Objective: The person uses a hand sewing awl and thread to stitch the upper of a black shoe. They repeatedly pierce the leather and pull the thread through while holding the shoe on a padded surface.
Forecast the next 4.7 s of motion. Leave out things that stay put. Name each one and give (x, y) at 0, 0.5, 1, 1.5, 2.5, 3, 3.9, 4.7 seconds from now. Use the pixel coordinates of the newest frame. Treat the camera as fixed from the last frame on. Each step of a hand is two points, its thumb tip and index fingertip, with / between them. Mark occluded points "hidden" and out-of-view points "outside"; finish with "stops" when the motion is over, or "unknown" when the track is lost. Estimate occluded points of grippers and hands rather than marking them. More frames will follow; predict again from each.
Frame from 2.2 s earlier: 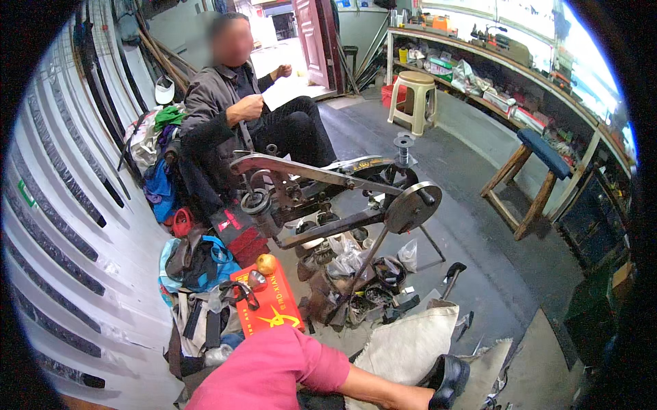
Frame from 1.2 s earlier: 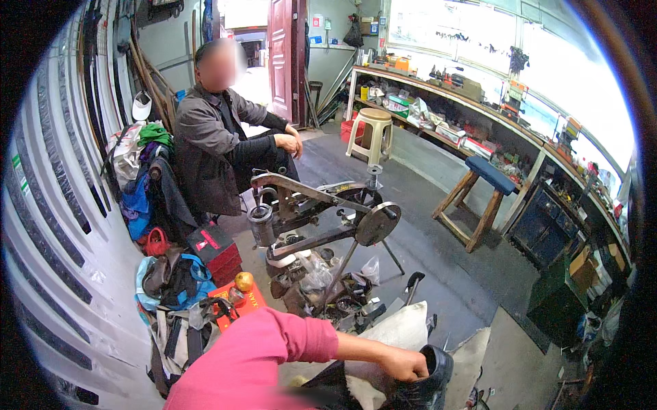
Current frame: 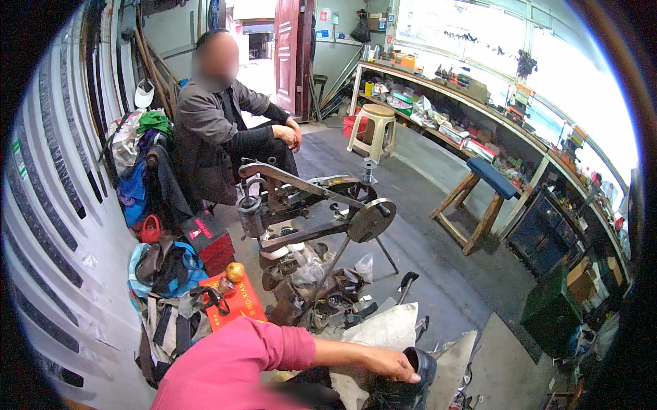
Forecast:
black leather shoe: (402, 383) (395, 391) (398, 381) (396, 386) (393, 390) (390, 397) (414, 389) (406, 398)
tan stitching thread: hidden hidden hidden hidden hidden hidden (400, 369) (404, 356)
left hand: (417, 380)/(402, 386) (410, 399)/(395, 402) (409, 399)/(400, 406) (404, 400)/(397, 408) (412, 390)/(396, 393) (388, 373)/(374, 362) outside (410, 403)/(409, 402)

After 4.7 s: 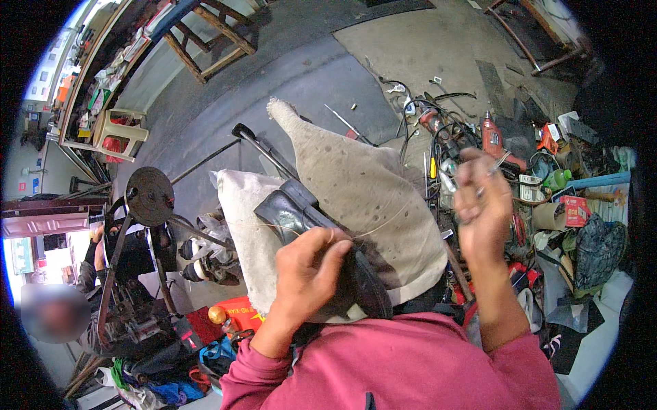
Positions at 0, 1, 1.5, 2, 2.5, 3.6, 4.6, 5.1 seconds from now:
black leather shoe: (326, 246) (312, 246) (306, 238) (326, 242) (327, 247) (310, 259) (315, 228) (287, 218)
metal hand sewing awl: (491, 172) (374, 252) (366, 255) (387, 240) (388, 247) (377, 281) hidden hidden
tan stitching thread: (269, 224) (247, 251) (245, 261) hidden hidden (343, 249) hidden hidden
left hand: (338, 243)/(337, 241) (166, 227)/(175, 234) (194, 234)/(199, 241) (226, 246)/(217, 235) (317, 279)/(334, 258) (312, 271)/(313, 240) (353, 247)/(352, 227) (335, 246)/(331, 238)
right hand: (473, 169)/(457, 165) (347, 278)/(373, 265) (343, 269)/(365, 264) (371, 258)/(387, 250) (375, 262)/(384, 253) (383, 287)/(363, 264) (373, 245)/(367, 238) (369, 239)/(365, 233)

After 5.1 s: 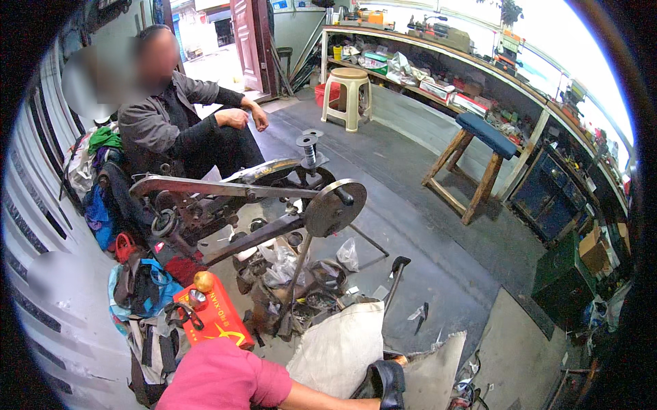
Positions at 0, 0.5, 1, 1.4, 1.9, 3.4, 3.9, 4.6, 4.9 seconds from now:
black leather shoe: (382, 389) (383, 391) (385, 407) outside outside outside outside outside outside
left hand: outside outside outside outside (342, 393)/(345, 390) (371, 405)/(366, 404) (370, 408)/outside outside outside

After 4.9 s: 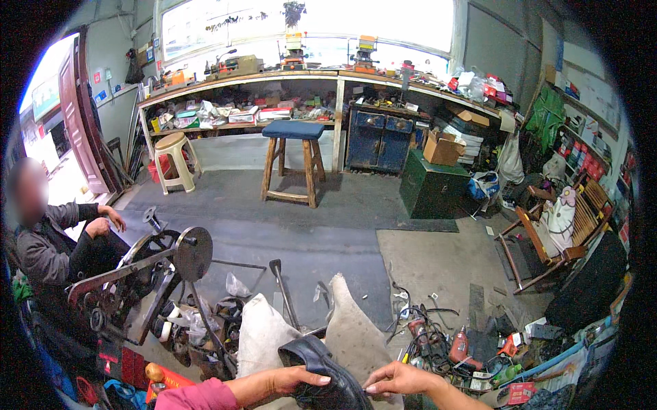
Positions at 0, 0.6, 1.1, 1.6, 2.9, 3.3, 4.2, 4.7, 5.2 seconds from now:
black leather shoe: (324, 379) (323, 376) (329, 379) (330, 382) (356, 386) (364, 388) (363, 386) (344, 386) (334, 377)
metal hand sewing awl: (371, 392) (370, 392) (377, 394) (367, 384) (406, 394) (412, 386) (406, 378) (394, 389) hidden
tan stitching thread: hidden hidden hidden hidden (317, 377) (213, 349) (195, 371) (303, 387) (300, 352)
left hand: (328, 378)/(338, 381) (332, 383)/(337, 392) (332, 383)/(335, 390) (330, 371)/(332, 373) (229, 330)/(239, 344) (175, 318)/(181, 331) (188, 380)/(177, 358) (293, 393)/(291, 382) (288, 335)/(294, 351)
right hand: (370, 390)/(365, 392) (366, 396)/(371, 396) (370, 394)/(390, 390) (383, 389)/(373, 378) (391, 395)/(402, 396) (396, 389)/(404, 390) (395, 381)/(400, 384) (378, 388)/(385, 392) (374, 382)/(383, 386)

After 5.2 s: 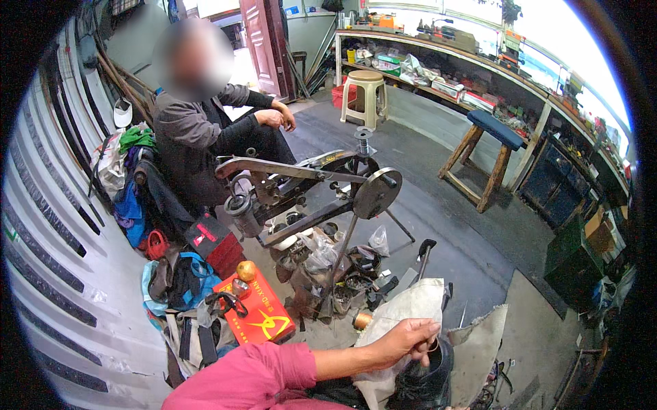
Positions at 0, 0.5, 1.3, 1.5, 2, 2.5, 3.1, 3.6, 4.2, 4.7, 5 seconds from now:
tan stitching thread: (431, 346) hidden hidden hidden hidden hidden hidden (432, 407) (456, 407) (436, 405) hidden
left hand: (434, 325)/(426, 342) (402, 285)/(398, 276) (441, 400)/(445, 388) (440, 402)/(443, 392) (443, 404)/(446, 391) (438, 403)/(444, 389) (427, 407)/(432, 405) (435, 390)/(436, 388) (432, 387)/(436, 384) (439, 391)/(439, 385) (441, 391)/(442, 384)
right hand: (446, 407)/outside outside outside/(429, 405) outside outside outside outside/(452, 406) outside outside outside (475, 401)/(462, 400)

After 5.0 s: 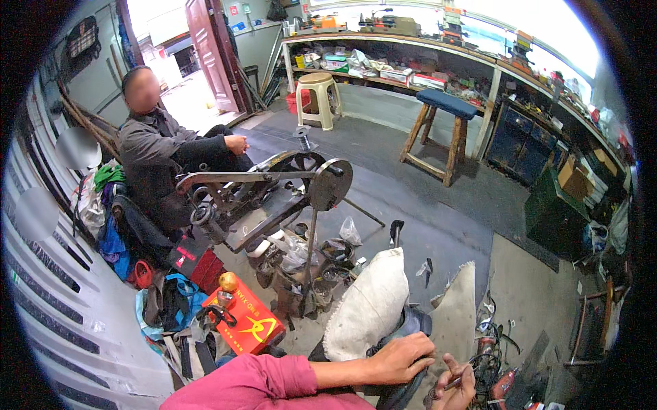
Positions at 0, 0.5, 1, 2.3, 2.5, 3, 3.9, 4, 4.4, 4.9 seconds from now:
black leather shoe: (404, 357) (408, 355) (412, 358) (399, 352) (402, 351) (407, 343) (411, 351) (411, 350) (416, 336) (419, 331)
metal hand sewing awl: (454, 381) (440, 378) (447, 391) (417, 398) (418, 395) (412, 398) (439, 391) hidden hidden hidden
tan stitching thread: hidden hidden hidden (343, 282) (343, 294) (339, 300) hidden hidden hidden hidden
left hand: (429, 361)/(428, 354) (425, 355)/(424, 348) (383, 347)/(379, 338) (322, 234)/(326, 245) (321, 233)/(325, 243) (339, 247)/(336, 254) (349, 261)/(342, 259) (350, 264)/(338, 252) (417, 316)/(414, 322) (435, 364)/(434, 370)
right hand: (467, 366)/(454, 367) (418, 372)/(429, 382) (430, 381)/(441, 394) (394, 393)/(413, 401) (392, 393)/(412, 399) (394, 385)/(409, 397) (422, 382)/(430, 395) (425, 380)/(430, 395) (439, 380)/(436, 389) (444, 380)/(446, 378)

